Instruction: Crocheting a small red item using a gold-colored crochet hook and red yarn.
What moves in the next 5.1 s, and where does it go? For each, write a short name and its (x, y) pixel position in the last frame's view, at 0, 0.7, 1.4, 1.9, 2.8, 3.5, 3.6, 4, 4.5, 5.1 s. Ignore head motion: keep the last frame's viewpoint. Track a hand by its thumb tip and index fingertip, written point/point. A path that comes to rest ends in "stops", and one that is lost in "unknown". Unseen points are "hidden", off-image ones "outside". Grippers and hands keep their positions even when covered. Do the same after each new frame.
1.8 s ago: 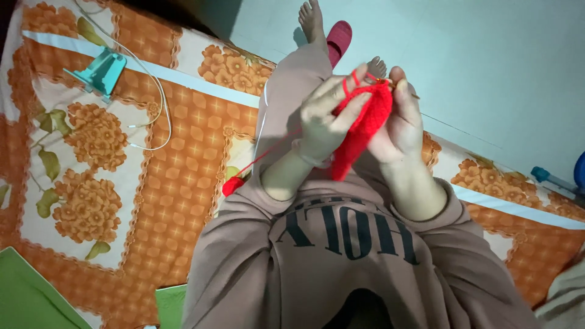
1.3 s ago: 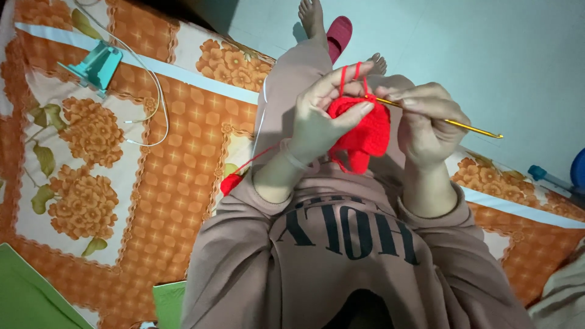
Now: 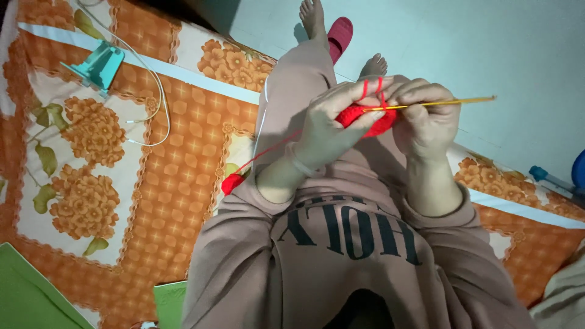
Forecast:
red crocheted piece: (373, 122) (373, 129) (377, 128) (375, 123) (369, 106) (377, 63) (374, 61) (369, 87) (359, 74) (381, 77)
gold crochet hook: (430, 103) (442, 87) (464, 93) (454, 121) (457, 40) (459, 60) (450, 67) (421, 71) (438, 89) (458, 49)
left hand: (386, 115)/(385, 80) (377, 106)/(383, 74) (371, 107)/(377, 80) (371, 101)/(372, 76) (370, 73)/(379, 37) (364, 42)/outside (367, 40)/outside (369, 43)/(361, 2) (366, 34)/outside (377, 36)/(392, 19)
right hand: (408, 108)/(404, 102) (420, 89)/(422, 85) (421, 95)/(425, 90) (413, 108)/(409, 104) (420, 52)/(423, 45) (406, 39)/(401, 43) (399, 39)/(390, 43) (387, 43)/(380, 44) (408, 66)/(398, 77) (425, 46)/(424, 45)

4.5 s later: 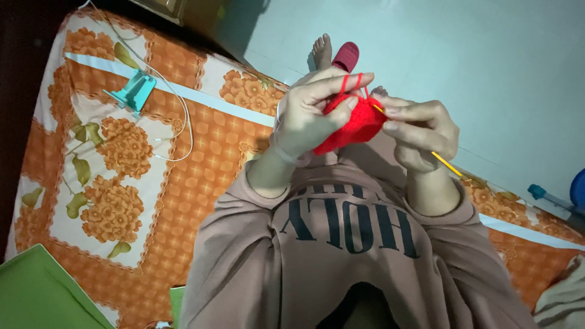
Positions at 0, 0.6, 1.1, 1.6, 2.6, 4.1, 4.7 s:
red crocheted piece: (355, 126) (373, 125) (373, 131) (377, 129) (366, 121) (356, 133) (376, 129)
gold crochet hook: (417, 140) (435, 106) (420, 100) (428, 97) (403, 90) (445, 90) (438, 85)
left hand: (360, 99)/(367, 75) (370, 96)/(380, 88) (375, 104)/(383, 85) (382, 112)/(363, 45) (369, 94)/(358, 54) (373, 113)/(393, 72) (374, 104)/(386, 69)
right hand: (394, 120)/(385, 129) (409, 101)/(409, 99) (401, 100)/(396, 95) (411, 96)/(404, 91) (404, 86)/(399, 78) (415, 97)/(409, 96) (419, 89)/(408, 90)

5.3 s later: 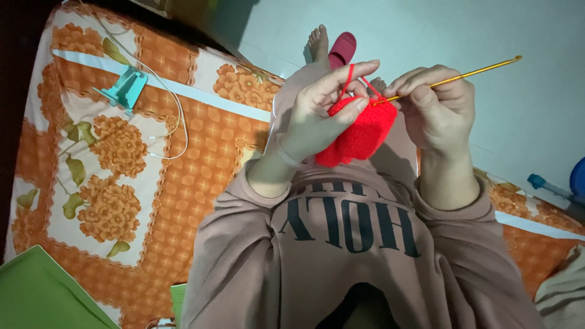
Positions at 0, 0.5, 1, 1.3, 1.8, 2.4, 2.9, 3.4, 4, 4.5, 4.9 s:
red crocheted piece: (360, 131) (363, 125) (368, 116) (369, 128) (360, 119) (372, 125) (387, 117) (374, 128) (379, 132) (368, 127) (364, 131)
gold crochet hook: (446, 81) (452, 93) (420, 124) (426, 118) (444, 120) (436, 103) (439, 93) (427, 95) (428, 94) (432, 106) (452, 116)
left hand: (363, 100)/(374, 66) (358, 97)/(369, 66) (365, 94)/(359, 58) (375, 95)/(374, 52) (357, 93)/(369, 68) (374, 100)/(380, 71) (378, 111)/(394, 100) (342, 98)/(360, 85) (387, 121)/(378, 60) (373, 106)/(373, 49) (373, 108)/(380, 62)
right hand: (415, 89)/(402, 90) (409, 93)/(396, 90) (395, 103)/(387, 93) (406, 106)/(396, 98) (416, 111)/(404, 105) (408, 93)/(402, 86) (407, 77)/(412, 82) (408, 96)/(406, 94) (410, 96)/(410, 95) (396, 101)/(399, 98) (406, 108)/(404, 106)

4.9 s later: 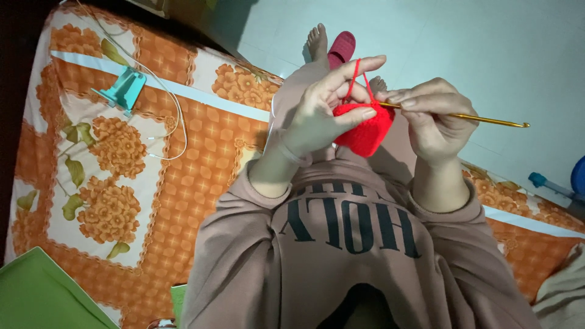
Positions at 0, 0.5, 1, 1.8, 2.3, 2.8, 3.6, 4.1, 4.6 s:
red crocheted piece: (364, 131) (352, 137) (370, 126) (371, 127) (372, 127) (370, 122) (366, 126) (363, 117) (372, 122)
gold crochet hook: (452, 115) (456, 95) (428, 95) (443, 77) (448, 81) (440, 108) (433, 119) (445, 119) (431, 101)
left hand: (373, 108)/(379, 62) (370, 115)/(389, 83) (381, 107)/(385, 64) (366, 104)/(378, 74) (365, 102)/(376, 74) (361, 97)/(373, 68) (371, 96)/(377, 57) (361, 89)/(373, 71) (375, 96)/(382, 69)
right hand: (405, 108)/(403, 105) (411, 104)/(407, 100) (397, 96)/(393, 92) (406, 88)/(403, 91) (410, 93)/(402, 90) (389, 100)/(385, 96) (406, 105)/(397, 105) (412, 108)/(398, 106) (404, 94)/(402, 90)

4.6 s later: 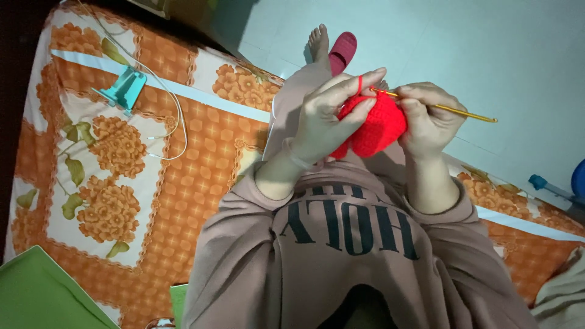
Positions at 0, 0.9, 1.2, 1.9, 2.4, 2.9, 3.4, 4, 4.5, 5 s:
red crocheted piece: (374, 125) (386, 135) (383, 122) (372, 112) (363, 123) (355, 131) (346, 132) (353, 136) (372, 126) (381, 129)
gold crochet hook: (433, 104) (440, 101) (443, 110) (404, 80) (430, 116) (447, 122) (435, 135) (462, 92) (427, 101) (436, 91)
left hand: (377, 99)/(384, 72) (380, 126)/(389, 86) (392, 106)/(391, 70) (376, 82)/(376, 61) (375, 102)/(372, 57) (369, 109)/(380, 73) (365, 113)/(381, 80) (375, 115)/(397, 94) (381, 95)/(388, 70) (375, 107)/(384, 86)
right hand: (406, 97)/(404, 92) (412, 103)/(405, 99) (406, 104)/(403, 96) (404, 73)/(399, 65) (395, 102)/(393, 105) (403, 113)/(398, 108) (398, 115)/(392, 117) (419, 100)/(411, 96) (405, 101)/(398, 94) (412, 93)/(401, 90)

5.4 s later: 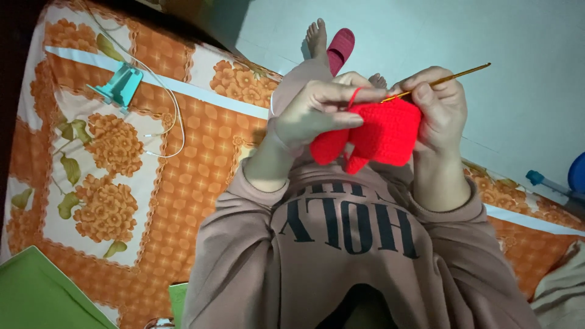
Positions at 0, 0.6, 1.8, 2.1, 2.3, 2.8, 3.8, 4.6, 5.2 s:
red crocheted piece: (375, 133) (379, 130) (377, 124) (372, 119) (370, 115) (364, 128) (374, 126) (397, 137) (392, 117)
gold crochet hook: (435, 83) (428, 80) (457, 89) (432, 113) (416, 121) (420, 125) (423, 100) (440, 91) (439, 106)
left hand: (363, 128)/(382, 98) (376, 105)/(381, 69) (366, 97)/(379, 66) (363, 90)/(375, 60) (364, 86)/(365, 56) (372, 100)/(379, 61) (370, 101)/(382, 82) (379, 96)/(385, 59) (386, 99)/(399, 90)
right hand: (417, 83)/(409, 88) (410, 81)/(401, 83) (409, 94)/(399, 87) (391, 101)/(383, 99) (392, 101)/(382, 93) (403, 107)/(391, 108) (400, 97)/(395, 91) (422, 92)/(411, 92) (414, 87)/(413, 77)

